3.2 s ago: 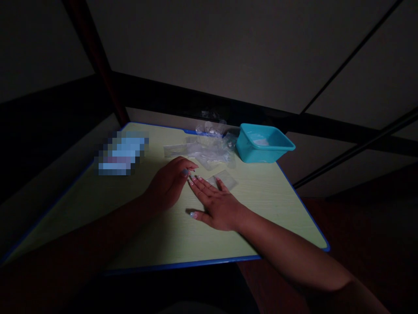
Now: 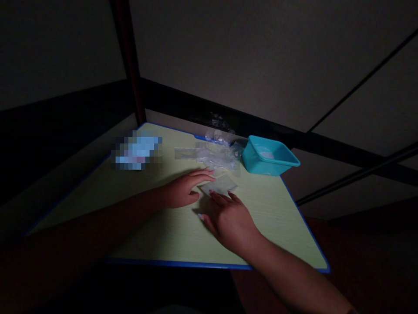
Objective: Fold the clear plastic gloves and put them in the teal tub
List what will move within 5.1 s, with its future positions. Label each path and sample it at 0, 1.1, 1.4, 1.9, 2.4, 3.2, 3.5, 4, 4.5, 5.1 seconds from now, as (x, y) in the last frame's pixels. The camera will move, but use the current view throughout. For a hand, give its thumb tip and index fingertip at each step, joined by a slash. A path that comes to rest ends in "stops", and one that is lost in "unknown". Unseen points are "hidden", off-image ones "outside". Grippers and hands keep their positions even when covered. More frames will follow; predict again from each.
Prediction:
clear plastic glove: (218, 186) (207, 181) (206, 188) (206, 185) (210, 189) (211, 189) (216, 189) (222, 189) (205, 193) (205, 192)
left hand: (197, 194)/(215, 183) (203, 181)/(201, 177) (203, 189)/(202, 185) (198, 177)/(199, 171) (206, 201)/(194, 207) (205, 202)/(186, 209) (204, 200)/(191, 208) (206, 211)/(218, 198) (191, 187)/(186, 180) (192, 184)/(190, 177)
right hand: (201, 216)/(205, 201) (228, 174)/(225, 177) (226, 180)/(224, 174) (228, 175)/(228, 169) (214, 196)/(227, 172) (226, 185)/(237, 162) (240, 178)/(252, 156) (249, 175)/(250, 168) (227, 188)/(224, 190) (246, 184)/(242, 183)

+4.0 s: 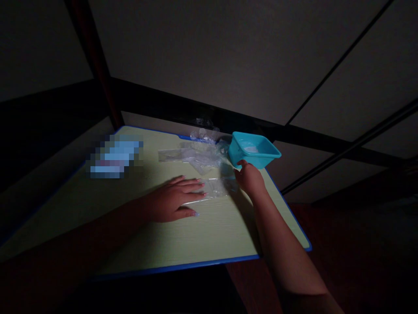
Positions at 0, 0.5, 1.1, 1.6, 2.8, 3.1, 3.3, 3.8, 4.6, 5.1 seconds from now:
clear plastic glove: (210, 188) (194, 193) (194, 192) (186, 191) (203, 192) (203, 192) (203, 191) (208, 186) (209, 190) (207, 191)
left hand: (195, 211)/(207, 196) (179, 189)/(173, 183) (179, 186)/(177, 179) (179, 181)/(178, 180) (181, 157)/(201, 179) (178, 153)/(202, 177) (176, 151)/(200, 173) (195, 202)/(202, 198) (192, 215)/(208, 196) (190, 218)/(206, 205)
right hand: (236, 170)/(236, 164) (215, 186)/(212, 188) (233, 179)/(230, 179) (192, 215)/(196, 181) (206, 189)/(212, 155) (204, 191)/(207, 163) (205, 190)/(207, 165) (218, 173)/(223, 168) (219, 176)/(214, 166) (217, 178)/(212, 169)

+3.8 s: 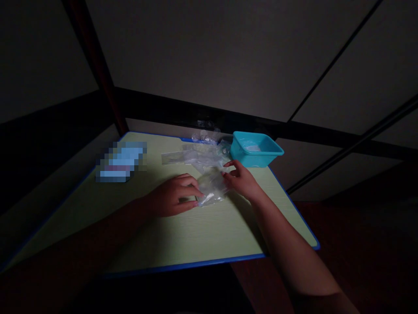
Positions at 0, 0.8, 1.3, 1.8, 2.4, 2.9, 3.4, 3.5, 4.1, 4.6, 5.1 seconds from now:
clear plastic glove: (211, 187) (212, 191) (210, 192) (211, 190) (210, 187) (208, 192) (204, 195) (205, 196) (208, 188) (201, 181) (198, 195)
left hand: (198, 203)/(205, 199) (196, 215)/(211, 197) (194, 219)/(210, 205) (194, 220)/(211, 203) (195, 223)/(205, 210) (194, 224)/(210, 205) (197, 207)/(197, 206) (194, 209)/(196, 207) (196, 192)/(203, 194) (193, 175)/(192, 159) (193, 175)/(193, 179)
right hand: (220, 173)/(225, 168) (222, 176)/(216, 167) (220, 178)/(214, 170) (223, 175)/(219, 168) (202, 208)/(197, 185) (207, 201)/(208, 178) unknown

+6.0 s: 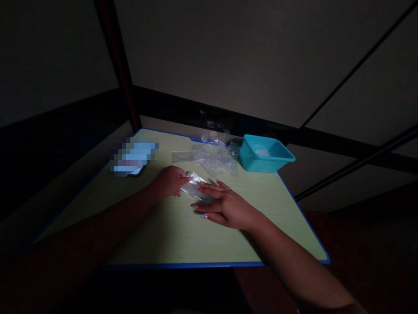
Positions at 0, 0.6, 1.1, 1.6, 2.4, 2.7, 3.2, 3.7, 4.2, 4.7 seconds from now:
left hand: (191, 178)/(185, 186) (191, 179)/(185, 186) (191, 179)/(185, 186) (191, 180)/(185, 186) (192, 180)/(184, 187) (192, 180)/(185, 186) (191, 179)/(185, 185) (192, 179)/(185, 185) (202, 187)/(201, 183) (202, 184)/(199, 168)
right hand: (203, 217)/(194, 208) (204, 208)/(198, 199) (202, 217)/(194, 205) (217, 185)/(220, 187) (206, 196)/(207, 197) (205, 196)/(206, 197) (210, 198)/(202, 192) (210, 203)/(199, 197) (207, 206)/(198, 198) (205, 207)/(197, 198)

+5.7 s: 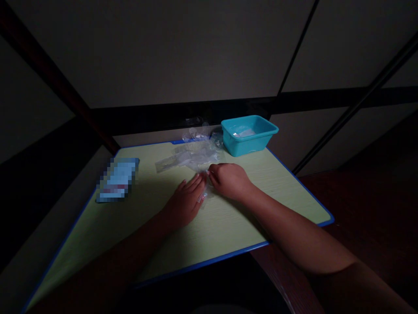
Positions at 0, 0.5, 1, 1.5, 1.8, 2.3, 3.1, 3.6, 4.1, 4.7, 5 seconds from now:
clear plastic glove: (205, 188) (207, 188) (207, 192) (206, 193) (206, 195) (206, 197) (201, 199) (196, 197) (196, 199) (202, 200) (201, 199)
left hand: (202, 196)/(208, 180) (204, 198)/(207, 177) (205, 200)/(207, 176) (208, 202)/(208, 183) (209, 205)/(208, 182) (204, 199)/(205, 182) (203, 207)/(196, 197) (203, 205)/(190, 194) (193, 201)/(195, 206) (197, 204)/(203, 205) (199, 210)/(203, 211)
right hand: (209, 173)/(213, 176) (212, 176)/(215, 178) (208, 187)/(209, 184) (210, 186)/(213, 188) (213, 188)/(211, 186) (212, 192)/(206, 190) (203, 192)/(199, 187) (196, 230)/(188, 198) (197, 239)/(186, 205) (202, 195)/(190, 178) (200, 193)/(192, 174)

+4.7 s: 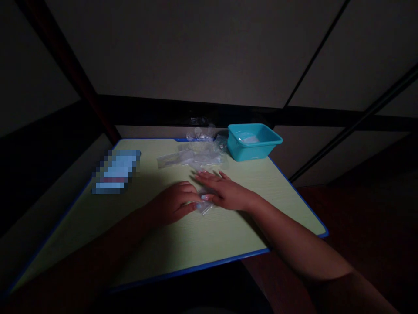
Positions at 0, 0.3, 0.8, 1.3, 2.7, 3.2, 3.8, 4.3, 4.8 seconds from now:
clear plastic glove: (204, 201) (202, 200) (204, 201) (205, 196) (198, 198) (196, 197) (205, 199) (207, 200) (203, 197)
left hand: (200, 205)/(204, 206) (201, 211)/(203, 212) (203, 224)/(208, 214) (199, 237)/(214, 209) (194, 196)/(204, 185) (190, 191)/(200, 181) (194, 190)/(188, 185) (199, 203)/(195, 188) (201, 195)/(204, 188)
right hand: (204, 197)/(193, 178) (201, 194)/(194, 174) (206, 186)/(202, 169) (208, 185)/(203, 168) (192, 215)/(187, 196) (193, 212)/(186, 188) (205, 193)/(203, 184) (206, 197)/(203, 187) (203, 191)/(206, 188)

